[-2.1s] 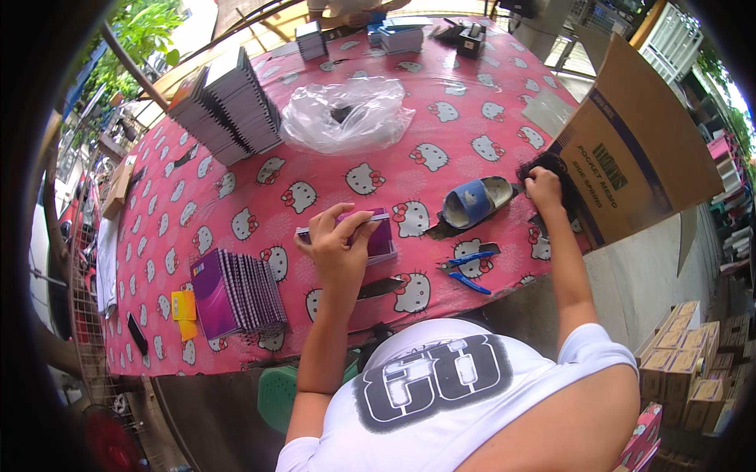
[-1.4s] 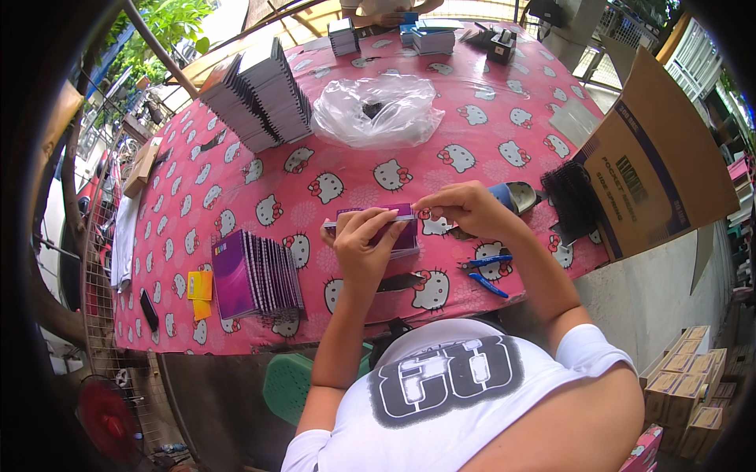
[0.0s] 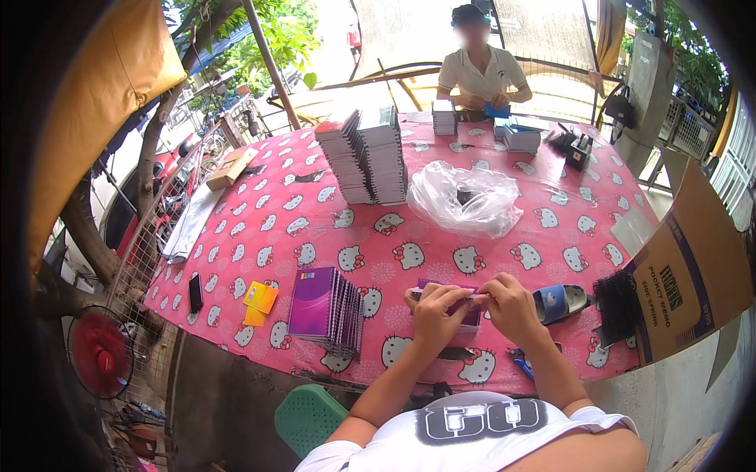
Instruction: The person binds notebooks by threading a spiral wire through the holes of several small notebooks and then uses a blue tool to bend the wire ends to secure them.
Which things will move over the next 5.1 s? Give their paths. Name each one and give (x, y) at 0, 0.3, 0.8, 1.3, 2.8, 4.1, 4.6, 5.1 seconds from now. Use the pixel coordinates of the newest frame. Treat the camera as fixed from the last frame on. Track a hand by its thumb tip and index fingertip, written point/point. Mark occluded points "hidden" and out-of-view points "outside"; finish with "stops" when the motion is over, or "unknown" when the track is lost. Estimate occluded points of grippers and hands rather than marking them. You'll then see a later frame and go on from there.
blue slide sandal: (559, 303) (559, 303) (551, 303) (507, 263) hidden hidden (511, 279) (511, 279)
purple pocket notebook: (449, 301) (449, 299) (448, 300) (452, 298) (474, 287) (455, 298) (453, 301) (464, 299)
black spiral wire: (478, 296) (479, 298) (461, 292) (461, 290) (471, 276) (448, 285) (444, 288) (457, 286)
left hand: (473, 303)/(469, 293) (474, 306)/(471, 296) (468, 301)/(462, 283) (472, 303)/(455, 285) (455, 283)/(449, 278) (447, 297)/(442, 283) (440, 295)/(430, 276) (435, 298)/(429, 282)
right hand: (480, 298)/(486, 295) (486, 298)/(490, 297) (569, 304)/(567, 286) (526, 265)/(526, 255) (478, 255)/(496, 205) (457, 312)/(469, 292) (446, 313)/(462, 293) (466, 304)/(474, 279)

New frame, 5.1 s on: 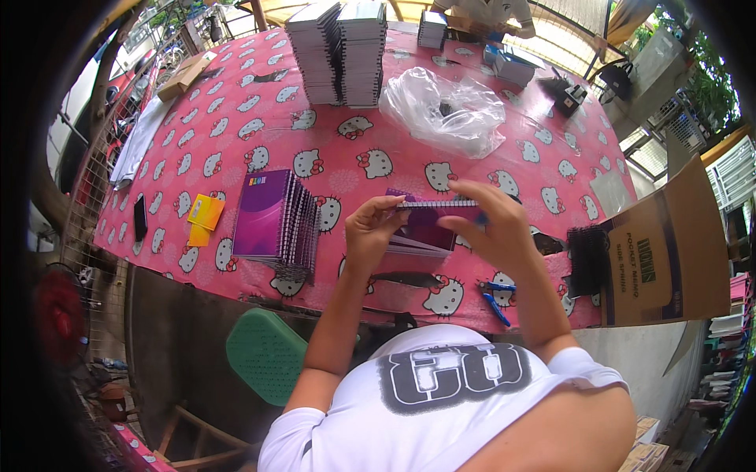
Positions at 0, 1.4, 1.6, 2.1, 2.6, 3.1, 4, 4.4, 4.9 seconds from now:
blue-handled pliers: (495, 296) (472, 288) (482, 295) stops
purple pocket notebook: (437, 221) (241, 204) (250, 212) (254, 214) stops
purple pocket notebook: (409, 240) (409, 240) (409, 240) (409, 240) (428, 220) (442, 215) (438, 216) stops
black spiral wire: (436, 204) (202, 201) (229, 202) (233, 204) hidden hidden hidden hidden hidden
black spiral wire: hidden hidden hidden hidden (566, 232) (480, 222) (470, 218) (464, 215) (462, 217)
left hand: (407, 216)/(402, 196) (214, 249)/(214, 256) (221, 242)/(218, 241) (219, 243)/(216, 236) (430, 206)/(433, 194) (453, 220)/(452, 208) stops
right hand: (447, 227)/(458, 199) (467, 295)/(475, 275) (504, 272)/(514, 256) (566, 250)/(574, 248) (564, 233)/(566, 226) (481, 226)/(483, 212) (471, 221)/(474, 209) (460, 221)/(471, 211) (461, 216)/(469, 216)

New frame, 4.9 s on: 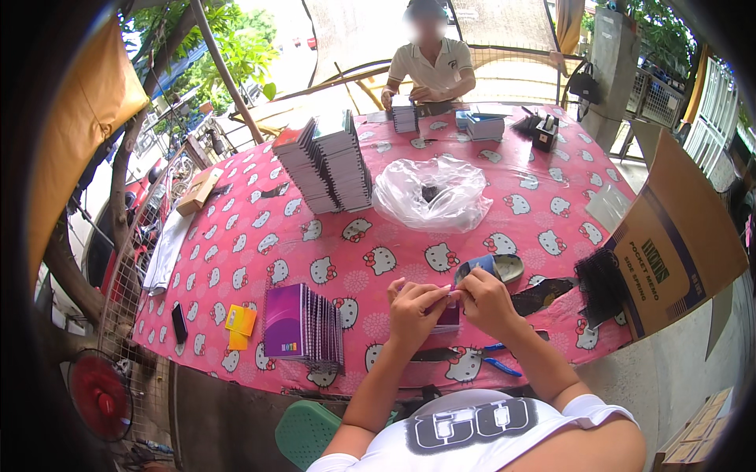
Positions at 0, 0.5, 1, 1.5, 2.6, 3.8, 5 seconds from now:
blue slide sandal: (490, 269) (490, 265) (499, 259) (445, 264) (462, 271) stops
purple pocket notebook: (430, 300) (430, 301) (429, 304) (427, 306) (438, 305) (425, 339) (283, 320)
black spiral wire: (456, 293) (441, 292) (436, 293) (427, 291) (443, 298) (424, 331) hidden
left hand: (448, 299)/(448, 290) (442, 303)/(428, 281) (442, 302)/(421, 292) (408, 294)/(395, 278) (426, 307)/(425, 292) (420, 340)/(414, 335) (229, 374)/(223, 359)
right hand: (455, 292)/(463, 290) (510, 281)/(509, 262) (483, 277)/(473, 259) (473, 267)/(462, 250) (438, 310)/(443, 282) (428, 334)/(428, 324) (361, 283)/(365, 254)

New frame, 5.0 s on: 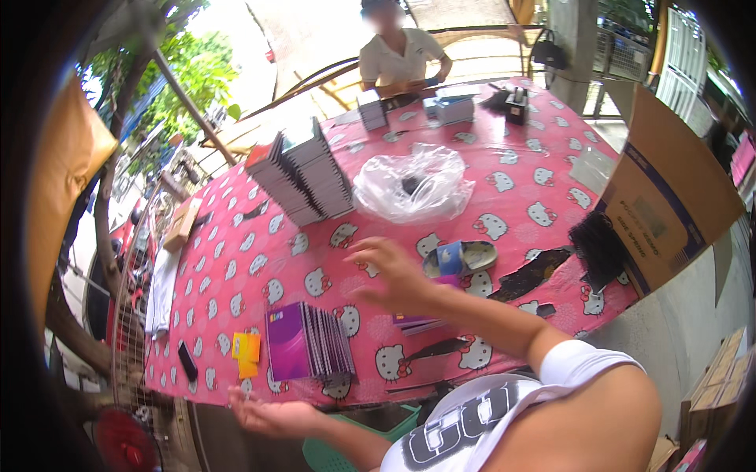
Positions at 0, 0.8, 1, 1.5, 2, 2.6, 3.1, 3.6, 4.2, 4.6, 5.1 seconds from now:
blue slide sandal: (459, 258) (459, 258) (459, 258) (459, 258) (459, 258) (459, 258) (535, 228) (465, 254) (444, 253) (467, 256) (471, 255)
purple pocket notebook: (428, 302) (428, 294) (423, 290) (424, 290) (424, 294) (424, 296) (441, 294) (442, 296) (440, 293) (442, 295) (432, 296)
black spiral wire: hidden hidden (523, 257) (468, 280) (459, 285) (449, 287) (464, 284) (446, 284) (440, 285) (440, 285) (423, 287)
left hand: (244, 402)/(235, 387) (447, 284)/(446, 270) (445, 289)/(444, 279) (447, 288)/(444, 283) (445, 293)/(438, 282) (446, 294)/(440, 282) (447, 292)/(435, 283) (441, 290)/(423, 280) (410, 295)/(398, 276) (414, 295)/(403, 278) (422, 296)/(409, 279)
right hand: (361, 286)/(359, 256) (577, 242)/(577, 234) (526, 263)/(523, 254) (472, 282)/(470, 273) (457, 284)/(461, 277) (456, 280)/(459, 276) (490, 249)/(483, 233) (478, 258)/(469, 246) (462, 254)/(444, 243) (488, 254)/(484, 235) (435, 307)/(433, 287)

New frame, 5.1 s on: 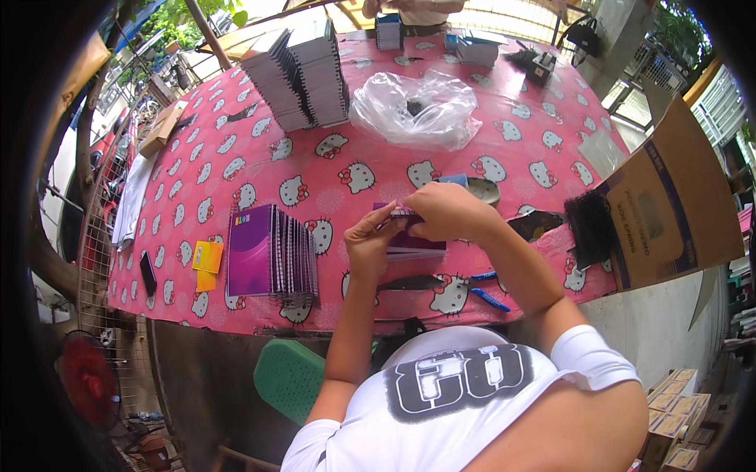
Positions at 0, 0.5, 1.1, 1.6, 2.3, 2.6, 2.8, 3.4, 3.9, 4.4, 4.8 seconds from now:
blue-handled pliers: (484, 289) (476, 281) (453, 265) (439, 276) (483, 286) stops
purple pocket notebook: (413, 225) (431, 218) (405, 222) (396, 224) (244, 247) stops
purple pocket notebook: hidden (428, 232) (428, 232) (428, 232) (428, 232) (428, 232) (428, 232) (435, 216) (427, 216) (421, 210) (421, 220)
black spiral wire: (406, 212) (432, 204) (425, 225) (400, 218) (223, 242) hidden hidden hidden hidden hidden hidden
black spiral wire: hidden hidden hidden hidden hidden hidden (520, 209) (463, 215) (450, 213) (444, 209) (446, 216)
left hand: (403, 223)/(393, 200) (407, 216)/(395, 203) (424, 247)/(412, 246) (372, 244)/(362, 254) (216, 273)/(210, 265) (221, 275)/(196, 260) (396, 205)/(396, 182) (422, 220)/(420, 211) (432, 219)/(423, 210) stops
right hand: (416, 236)/(417, 215) (467, 287)/(472, 259) (452, 277)/(456, 250) (450, 281)/(448, 266) (564, 218)/(576, 213) (575, 211)/(582, 210) (521, 209)/(520, 196) (469, 220)/(467, 210) (462, 211)/(453, 210) (454, 221)/(453, 205) (443, 224)/(452, 209)

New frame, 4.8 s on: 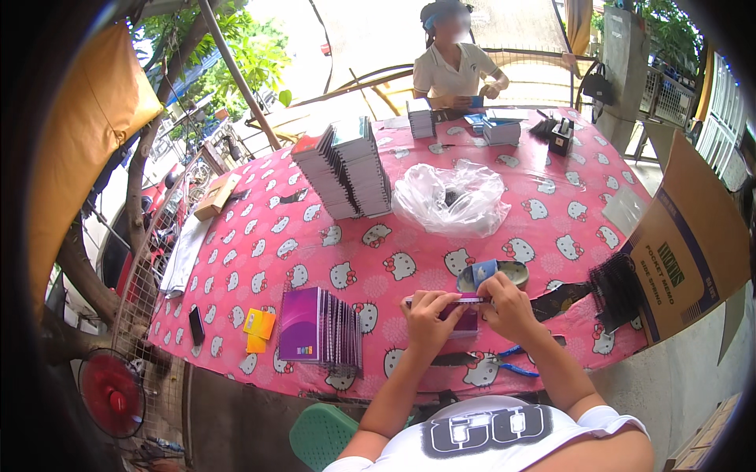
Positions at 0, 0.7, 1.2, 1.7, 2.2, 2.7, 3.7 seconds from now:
blue slide sandal: (493, 275) (493, 275) (495, 248) (487, 266) (450, 274) (482, 247) (510, 267)
purple pocket notebook: (446, 308) (441, 313) (449, 304) (449, 310) (448, 310) (444, 307) (463, 333)
black spiral wire: (475, 300) (463, 307) (452, 295) (450, 299) (450, 297) (446, 292) (463, 322)
left hand: (462, 308)/(456, 298) (459, 312)/(454, 302) (454, 308)/(440, 295) (446, 306)/(431, 293) (419, 300)/(413, 285) (406, 294)/(409, 283) (456, 335)/(455, 318)
right hand: (472, 307)/(480, 294) (481, 287)/(483, 279) (499, 269)/(498, 250) (493, 284)/(485, 266) (473, 279)/(466, 259) (503, 262)/(499, 246) (462, 329)/(466, 315)

